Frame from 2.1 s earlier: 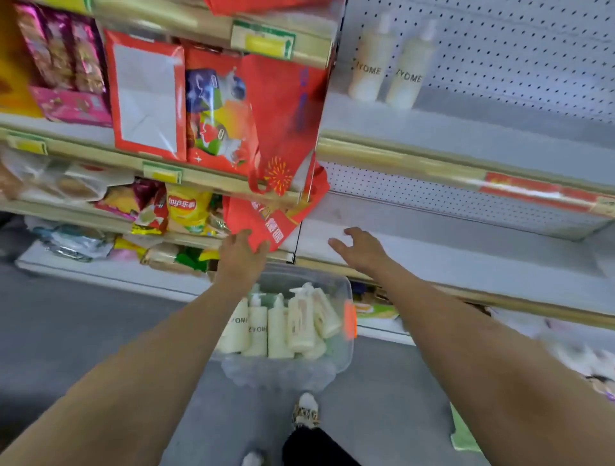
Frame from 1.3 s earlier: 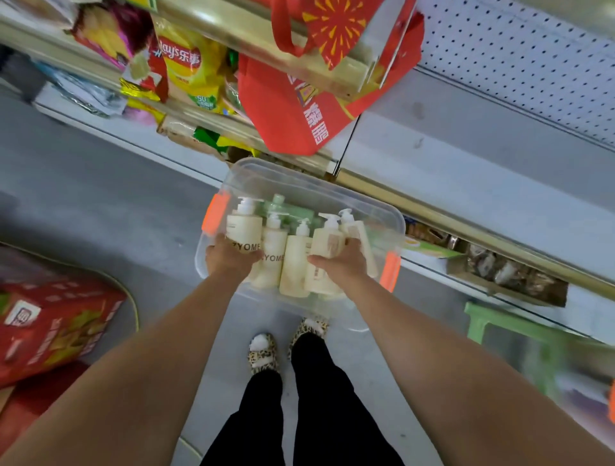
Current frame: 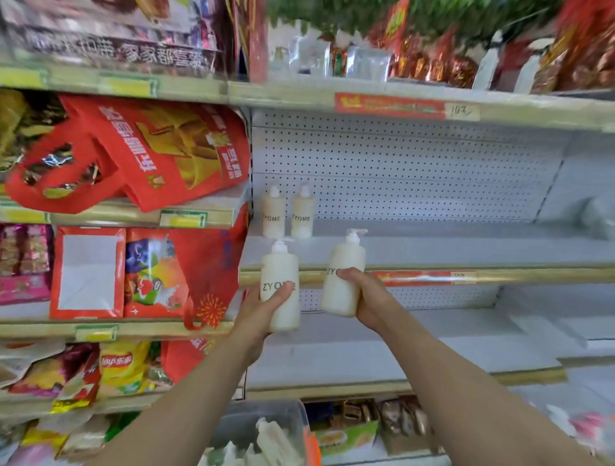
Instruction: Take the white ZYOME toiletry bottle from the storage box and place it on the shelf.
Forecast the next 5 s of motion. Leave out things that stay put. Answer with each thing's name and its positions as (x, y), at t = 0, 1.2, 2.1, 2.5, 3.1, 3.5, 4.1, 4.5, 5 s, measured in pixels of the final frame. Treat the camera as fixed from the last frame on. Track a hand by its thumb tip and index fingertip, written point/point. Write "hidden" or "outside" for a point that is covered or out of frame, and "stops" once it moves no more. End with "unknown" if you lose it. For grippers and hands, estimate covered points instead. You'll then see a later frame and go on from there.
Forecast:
white ZYOME pump bottle: (280, 289) (261, 255) (260, 259) (280, 238) (310, 223) (306, 229) (303, 224) (305, 219) (306, 218)
white ZYOME pump bottle: (343, 276) (280, 221) (275, 218) (281, 203) (279, 208) (273, 223) stops
left hand: (298, 286)/(286, 283) (273, 249)/(260, 253) (274, 251)/(264, 253) (299, 227)/(286, 230) (313, 204)/(284, 199) (281, 197)/(263, 192) (282, 201)/(267, 198) (288, 216)/(265, 198) (247, 260)/(230, 251)
right hand: (337, 275)/(335, 272) (271, 222)/(282, 209) (266, 218)/(280, 208) (289, 195)/(290, 208) (312, 207)/(312, 207) (304, 220)/(311, 211) (301, 215)/(310, 208) (300, 211)/(315, 195) (278, 263)/(293, 246)

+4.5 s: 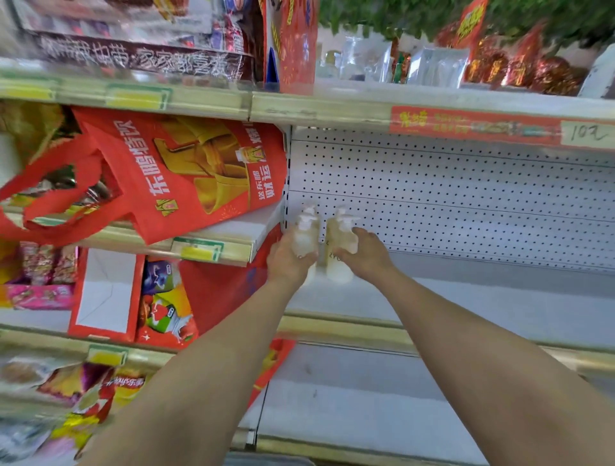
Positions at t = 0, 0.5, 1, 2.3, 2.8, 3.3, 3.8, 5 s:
white ZYOME pump bottle: hidden outside outside outside (236, 461) (317, 331) (347, 277) (382, 262)
white ZYOME pump bottle: hidden outside outside outside (321, 434) (380, 289) (384, 266) (376, 243)
left hand: (318, 254)/(294, 228) (261, 309)/(244, 292) outside outside (248, 456)/(255, 439) (326, 324)/(321, 317) (353, 271)/(343, 269) (395, 256)/(373, 251)
right hand: (334, 249)/(355, 229) (296, 320)/(319, 295) outside outside (300, 449)/(308, 428) (375, 301)/(378, 279) (382, 271)/(387, 252) (393, 220)/(389, 229)

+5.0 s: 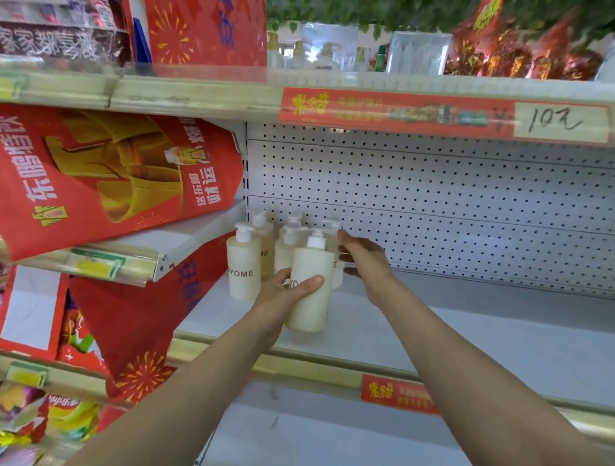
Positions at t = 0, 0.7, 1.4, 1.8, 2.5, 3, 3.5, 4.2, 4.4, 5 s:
white ZYOME pump bottle: (285, 258) (291, 269) (294, 270) (295, 269) (292, 258) stops
white ZYOME pump bottle: (310, 286) (331, 274) (330, 275) (330, 276) (337, 267) stops
white ZYOME pump bottle: (332, 258) (330, 239) stops
white ZYOME pump bottle: outside outside outside outside outside outside outside outside outside (167, 414)
left hand: (323, 280)/(311, 270) (303, 239)/(269, 228) (305, 252)/(285, 240) (304, 254)/(281, 239) (163, 303)/(153, 273) (104, 463)/(97, 444) outside outside outside outside/(144, 453)
right hand: (340, 232)/(339, 242) (329, 259)/(334, 247) (325, 266)/(341, 248) (324, 268)/(338, 249) (221, 315)/(261, 283) outside/(203, 457) outside outside outside (167, 418)/(201, 381)

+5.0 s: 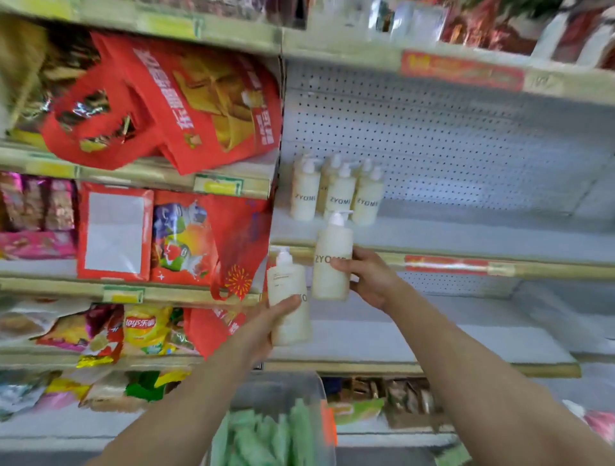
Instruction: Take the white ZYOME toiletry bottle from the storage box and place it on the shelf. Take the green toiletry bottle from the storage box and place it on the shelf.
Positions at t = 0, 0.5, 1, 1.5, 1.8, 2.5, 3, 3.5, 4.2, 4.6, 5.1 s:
white ZYOME pump bottle: (288, 301) (289, 243) (292, 236) (336, 211) (354, 205) (343, 210) stops
white ZYOME pump bottle: (332, 260) (321, 207) (304, 202) (309, 190) (309, 195) (305, 201) (304, 201) (302, 206) stops
white ZYOME pump bottle: (196, 444) (196, 444) (196, 444) (196, 444) (196, 444) (196, 444) (196, 444) (196, 444) (196, 444) (196, 444) (204, 434)
left hand: (303, 303)/(301, 297) (301, 245)/(289, 237) (303, 237)/(292, 226) (347, 212)/(338, 209) (328, 192)/(292, 195) (320, 198)/(294, 182) (321, 200)/(295, 183) (288, 227)/(261, 216) (211, 387)/(188, 393) (210, 449)/(187, 460) (215, 452)/(189, 456)
right hand: (330, 265)/(329, 252) (312, 213)/(327, 194) (296, 215)/(311, 193) (334, 192)/(331, 189) (346, 192)/(353, 183) (330, 204)/(349, 185) (331, 204)/(353, 185) (328, 226)/(352, 203) (263, 373)/(281, 364) (252, 437)/(271, 440) (250, 457)/(265, 447)

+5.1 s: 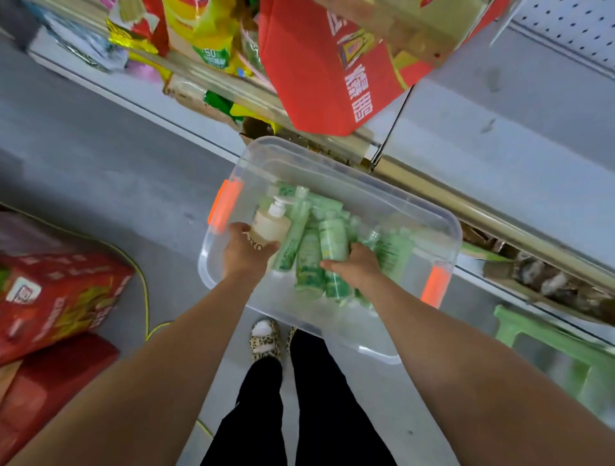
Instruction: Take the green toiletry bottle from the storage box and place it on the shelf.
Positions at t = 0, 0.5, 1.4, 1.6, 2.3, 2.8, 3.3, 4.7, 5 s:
white ZYOME pump bottle: (267, 229) (289, 257) hidden hidden hidden hidden hidden hidden hidden
green toiletry bottle: (334, 256) (345, 269) hidden hidden hidden hidden hidden hidden hidden
left hand: (279, 245)/(251, 231) (308, 257)/(287, 246) unknown

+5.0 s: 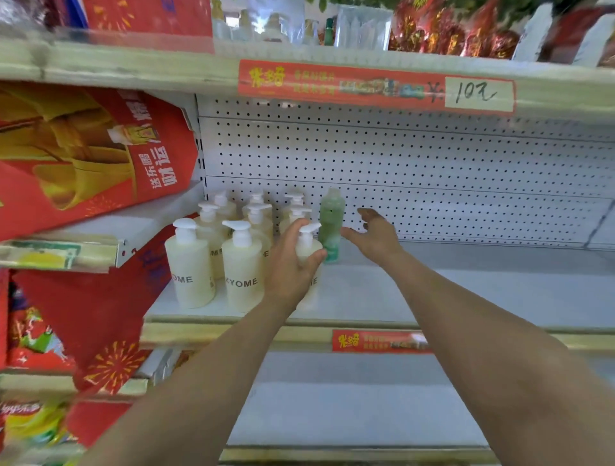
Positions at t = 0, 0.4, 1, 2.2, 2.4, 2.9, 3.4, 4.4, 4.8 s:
green toiletry bottle: hidden hidden outside outside outside outside outside (267, 314) (291, 286)
green toiletry bottle: outside outside outside outside outside outside outside (376, 293) (377, 251)
left hand: (326, 250)/(307, 221) (300, 238)/(277, 204) (166, 380)/(118, 347) outside outside outside outside (277, 348)/(273, 317) (312, 305)/(303, 282)
right hand: (340, 229)/(360, 210) (358, 221)/(374, 195) (233, 358)/(258, 303) outside outside outside outside (361, 310)/(360, 286) (368, 267)/(382, 245)

